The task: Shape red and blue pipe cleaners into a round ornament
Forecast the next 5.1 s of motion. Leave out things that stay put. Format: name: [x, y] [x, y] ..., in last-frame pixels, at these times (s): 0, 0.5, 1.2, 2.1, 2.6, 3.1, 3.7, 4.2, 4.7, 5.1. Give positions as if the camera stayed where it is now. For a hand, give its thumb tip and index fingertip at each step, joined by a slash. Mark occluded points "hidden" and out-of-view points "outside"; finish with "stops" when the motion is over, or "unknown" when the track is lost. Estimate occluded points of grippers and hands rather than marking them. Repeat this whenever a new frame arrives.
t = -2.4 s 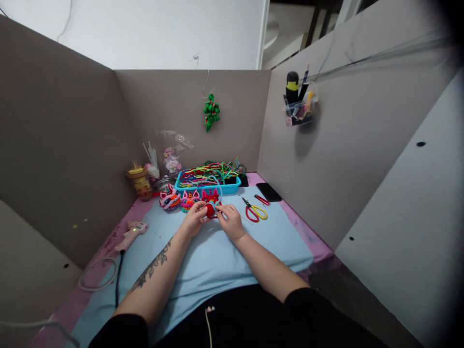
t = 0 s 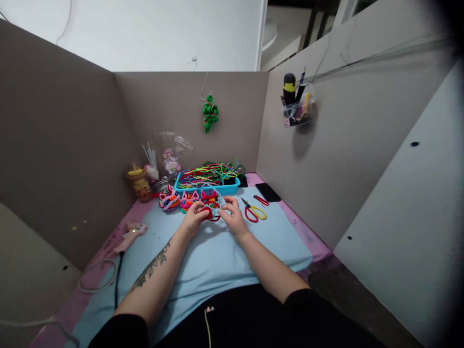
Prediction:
left hand: [209, 212]/[203, 206] [217, 221]/[211, 212] [209, 211]/[203, 206] [215, 216]/[209, 210] [217, 217]/[214, 212] [210, 215]/[211, 210] [211, 210]/[207, 205] [214, 213]/[208, 209] [213, 210]/[207, 208] [211, 210]/[206, 207]
right hand: [220, 211]/[222, 213] [217, 209]/[217, 211] [216, 213]/[211, 209] [218, 209]/[217, 213] [217, 210]/[219, 215] [220, 211]/[221, 215] [215, 214]/[216, 212] [220, 214]/[220, 207] [220, 212]/[220, 211] [221, 210]/[222, 208]

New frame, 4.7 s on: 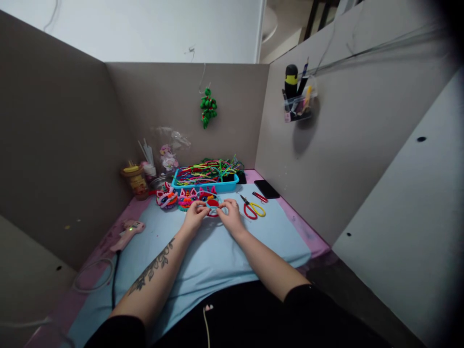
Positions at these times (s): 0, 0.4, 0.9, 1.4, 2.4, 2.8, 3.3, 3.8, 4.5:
left hand: [212, 208]/[205, 205] [210, 207]/[204, 205] [212, 208]/[205, 206] [213, 210]/[207, 202] [210, 213]/[208, 202] [210, 212]/[208, 201] [214, 215]/[212, 207] [212, 213]/[207, 206] [210, 212]/[211, 213]

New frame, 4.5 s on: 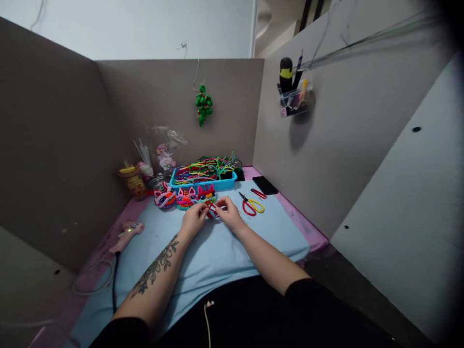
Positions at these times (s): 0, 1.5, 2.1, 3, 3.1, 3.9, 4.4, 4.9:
red and light blue pipe cleaner ornament: [212, 210] [214, 207] [214, 207] [209, 203] [209, 203] [208, 214] [209, 222] [211, 221]
left hand: [209, 211]/[209, 211] [207, 206]/[207, 207] [209, 208]/[208, 209] [214, 208]/[207, 197] [212, 208]/[206, 197] [210, 212]/[209, 203] [211, 218]/[212, 213] [209, 228]/[212, 214]
right hand: [216, 208]/[218, 204] [214, 210]/[213, 206] [215, 211]/[211, 207] [214, 208]/[215, 207] [212, 211]/[212, 208] [217, 204]/[217, 203] [225, 201]/[226, 197] [220, 208]/[217, 203]

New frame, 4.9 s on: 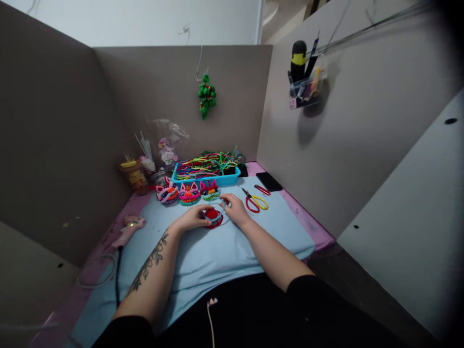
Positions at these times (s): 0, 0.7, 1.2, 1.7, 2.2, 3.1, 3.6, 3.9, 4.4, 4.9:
red and light blue pipe cleaner ornament: [213, 217] [212, 218] [204, 207] [205, 210] [208, 207] [217, 203] [220, 199] [222, 197] [227, 196] [215, 200]
left hand: [212, 224]/[214, 209] [204, 223]/[216, 210] [197, 213]/[204, 199] [197, 215]/[207, 202] [201, 208]/[201, 203] [217, 208]/[212, 210] [219, 212]/[215, 209] [217, 219]/[217, 211] [215, 232]/[220, 224] [213, 206]/[213, 205]
right hand: [222, 203]/[219, 199] [235, 199]/[231, 196] [228, 199]/[228, 196] [219, 207]/[219, 205] [215, 209]/[217, 206] [218, 203]/[220, 201] [220, 203]/[226, 197] [225, 200]/[229, 193] [229, 197]/[233, 192] [219, 202]/[222, 200]

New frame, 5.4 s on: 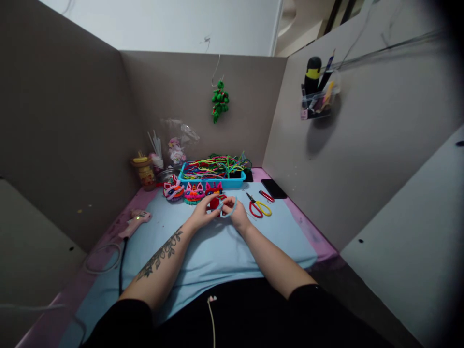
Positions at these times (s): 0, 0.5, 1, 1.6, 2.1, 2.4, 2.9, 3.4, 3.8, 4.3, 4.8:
left hand: [219, 210]/[219, 195] [218, 209]/[219, 198] [218, 210]/[219, 200] [219, 211]/[220, 199] [219, 211]/[219, 199] [221, 212]/[219, 200] [220, 213]/[219, 210] [217, 208]/[217, 197] [218, 208]/[215, 194] [220, 211]/[216, 200] [219, 207]/[213, 198]

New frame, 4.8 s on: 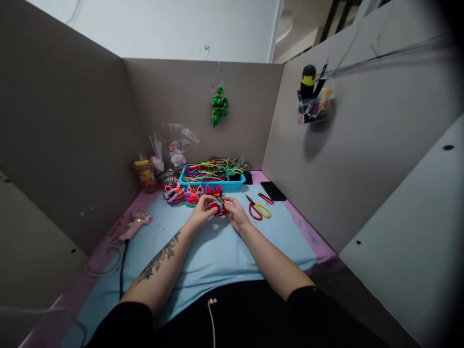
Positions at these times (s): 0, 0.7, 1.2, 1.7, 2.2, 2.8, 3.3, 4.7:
red and light blue pipe cleaner ornament: [217, 207] [218, 209] [218, 209] [219, 210] [219, 212] [217, 219] [218, 212] [218, 207]
left hand: [218, 209]/[213, 201] [218, 210]/[212, 203] [221, 212]/[215, 205] [221, 214]/[216, 207] [219, 210]/[215, 203] [217, 211]/[216, 202] [210, 199]/[207, 195] [217, 204]/[213, 209]

